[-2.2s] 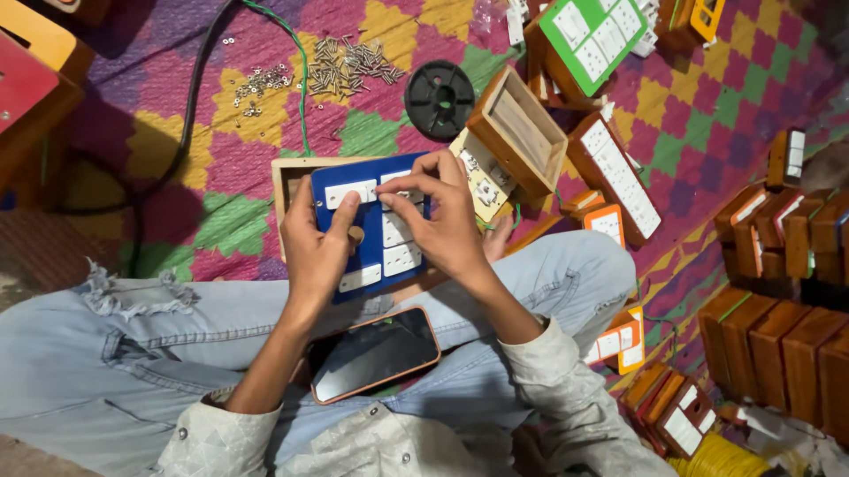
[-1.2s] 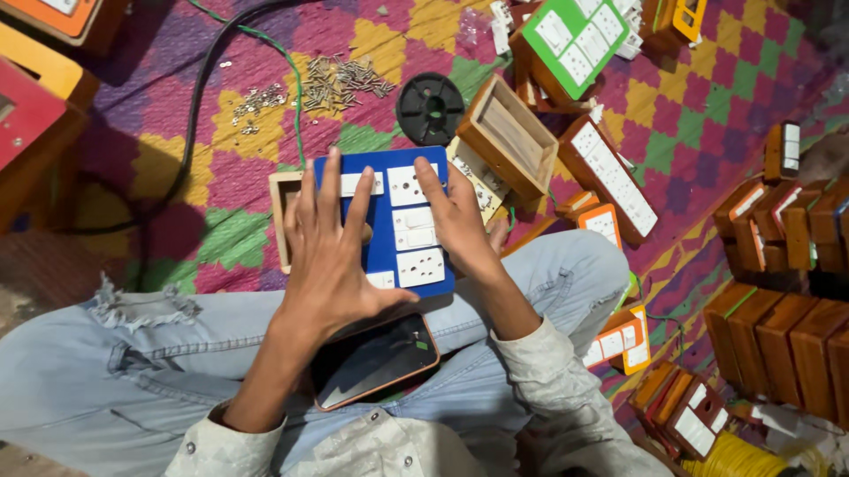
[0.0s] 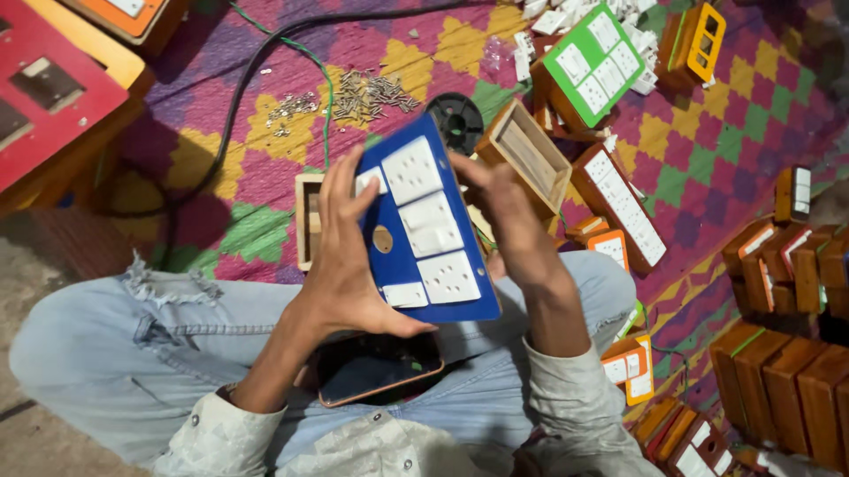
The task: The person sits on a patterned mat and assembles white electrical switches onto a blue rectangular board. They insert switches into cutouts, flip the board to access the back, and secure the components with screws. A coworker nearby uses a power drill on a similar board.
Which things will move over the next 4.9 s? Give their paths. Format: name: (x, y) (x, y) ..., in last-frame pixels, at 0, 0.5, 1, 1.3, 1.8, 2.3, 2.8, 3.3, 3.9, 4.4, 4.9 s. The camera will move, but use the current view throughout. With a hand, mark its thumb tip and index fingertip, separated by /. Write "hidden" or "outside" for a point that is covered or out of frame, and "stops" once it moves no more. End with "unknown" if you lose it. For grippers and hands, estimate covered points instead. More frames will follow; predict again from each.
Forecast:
blue switch board with white switches and sockets: (418, 225) (190, 247) (236, 235) (225, 242) (232, 244) (233, 246) (231, 243) (356, 186) (253, 178) (105, 160) (80, 154)
left hand: (431, 317)/(371, 183) (139, 317)/(240, 215) (207, 242)/(271, 196) (124, 273)/(233, 216) (211, 224)/(261, 194) (211, 228)/(264, 197) (165, 252)/(247, 205) (387, 281)/(302, 174) (175, 246)/(299, 160) (128, 204)/(165, 153) (111, 197)/(152, 143)
right hand: (507, 172)/(443, 152) (391, 414)/(372, 339) (388, 405)/(365, 342) (388, 403)/(363, 338) (389, 400)/(362, 336) (387, 402)/(361, 338) (393, 407)/(368, 327) (429, 262)/(399, 181) (423, 149)/(421, 143) (335, 142)/(333, 128) (284, 138)/(286, 130)

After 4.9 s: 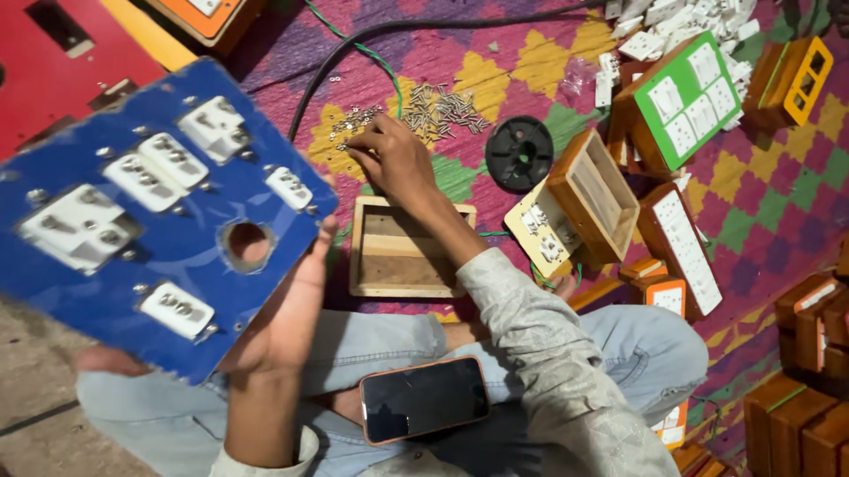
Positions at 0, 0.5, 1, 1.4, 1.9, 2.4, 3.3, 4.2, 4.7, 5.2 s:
blue switch board with white switches and sockets: (166, 212) (240, 231) (409, 267) (420, 274) (427, 272) (418, 281) (413, 281) (420, 280) (411, 276) (413, 284)
small metal nut: hidden (416, 131) (499, 258) (498, 271) (496, 278) (503, 279) hidden hidden hidden hidden
left hand: (198, 267)/(236, 190) (156, 319)/(301, 226) (321, 326)/(421, 234) (340, 319)/(442, 250) (323, 317)/(441, 249) (288, 335)/(441, 255) (298, 361)/(435, 246) (303, 334)/(446, 256) (360, 305)/(450, 260) (298, 341)/(447, 262)
right hand: (350, 154)/(353, 145) (424, 137)/(430, 133) (503, 269)/(503, 251) (509, 280)/(504, 267) (516, 282)/(503, 274) (509, 291)/(512, 275) (501, 298)/(514, 271) (504, 293)/(510, 267) (502, 293)/(506, 269) (500, 293)/(500, 271)

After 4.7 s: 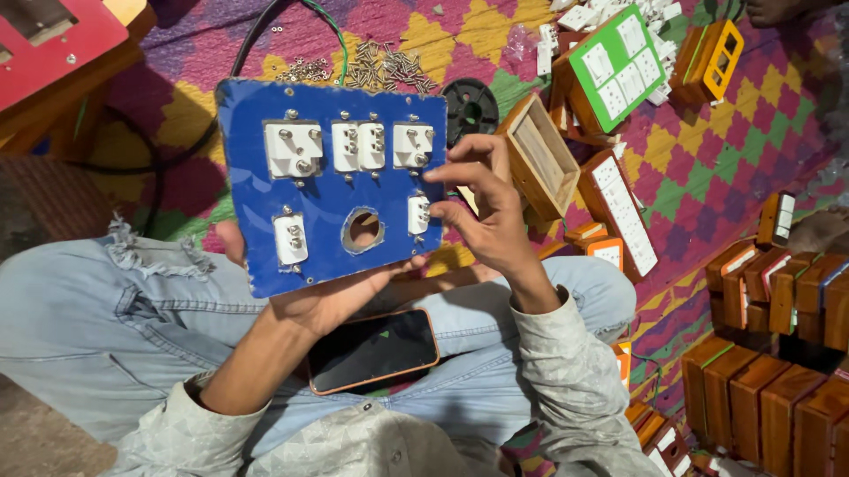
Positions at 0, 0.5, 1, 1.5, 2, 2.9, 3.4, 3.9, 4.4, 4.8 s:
blue switch board with white switches and sockets: (334, 186) (332, 184) (331, 180) (387, 161) (364, 133) (385, 193) (360, 197) (357, 207) (339, 201) (382, 184)
shallow wooden box: (405, 256) (405, 256) (405, 256) (405, 256) (405, 256) (405, 256) (365, 212) (363, 220) (355, 222) (399, 203)
left hand: (278, 205)/(377, 178) (208, 232)/(368, 167) (218, 233)/(356, 172) (426, 252)/(300, 147) (331, 178)/(334, 172) (302, 161)/(292, 147) (334, 171)/(311, 167) (350, 194)/(299, 179) (324, 180)/(296, 175) (284, 157)/(289, 147)
right hand: (428, 212)/(431, 186) (428, 214)/(426, 190) (427, 204)/(439, 185) (441, 193)/(435, 158) (425, 206)/(434, 171) (460, 182)/(453, 169) (415, 239)/(423, 195) (392, 229)/(425, 187) (372, 208)/(412, 183) (425, 177)/(434, 161)

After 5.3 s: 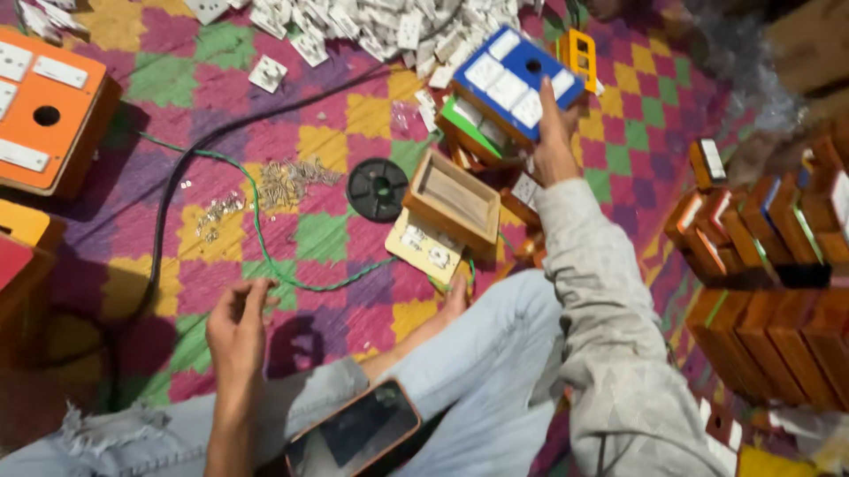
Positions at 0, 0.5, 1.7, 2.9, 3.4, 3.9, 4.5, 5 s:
shallow wooden box: (504, 109) (491, 116) stops
left hand: (256, 282)/(262, 282) (304, 282)/(298, 282) (216, 294)/(219, 311) (260, 269)/(266, 286) (314, 285)/(304, 277) (329, 282)/(308, 278) (328, 288)/(306, 273) (331, 287)/(315, 274)
right hand: (546, 68)/(562, 67) (555, 88)/(535, 95) (13, 111)/(59, 118) outside (150, 414)/(134, 370) (45, 405)/(29, 346) (4, 426)/outside outside

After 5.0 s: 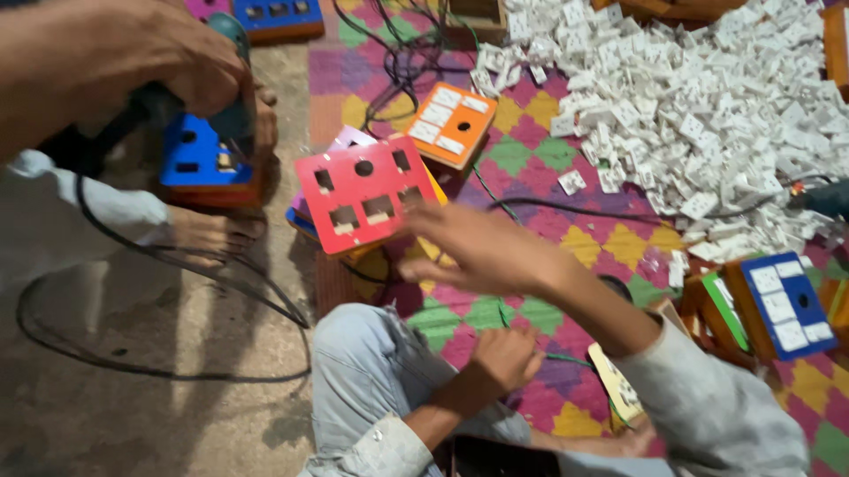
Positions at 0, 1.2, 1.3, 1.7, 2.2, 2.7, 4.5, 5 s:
left hand: (538, 358)/(529, 339) (539, 365)/(525, 345) (539, 365)/(524, 348) (540, 365)/(526, 347) (540, 365)/(525, 346) (541, 365)/(526, 347) (541, 377)/(534, 369) (544, 366)/(539, 356)
right hand: (411, 280)/(398, 234) (567, 407)/(570, 376) (567, 406)/(570, 375) (565, 405)/(564, 373) (564, 405)/(565, 372) (565, 404)/(565, 373) (529, 387)/(532, 361) unknown

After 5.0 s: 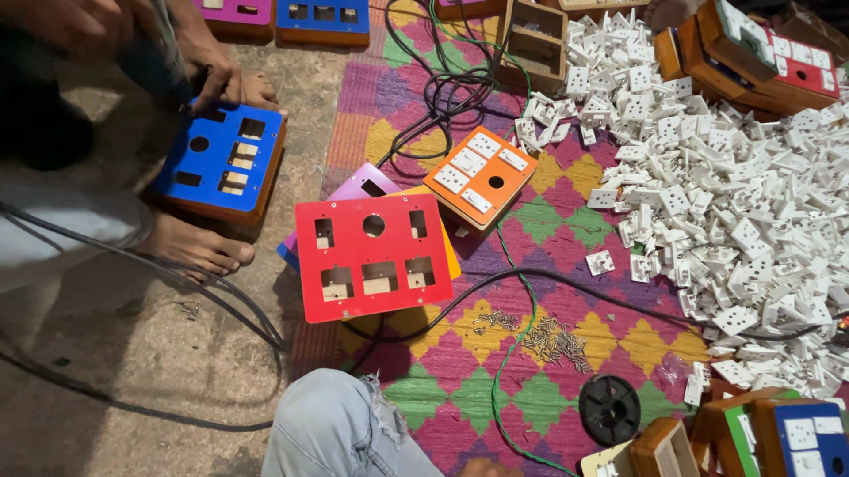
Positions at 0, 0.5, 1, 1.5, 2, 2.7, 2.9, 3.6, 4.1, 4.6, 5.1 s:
left hand: outside/(523, 463) outside/(528, 455) (516, 255)/(475, 201) (510, 460)/(500, 431) (508, 447)/(507, 415) (519, 450)/(515, 415) stops

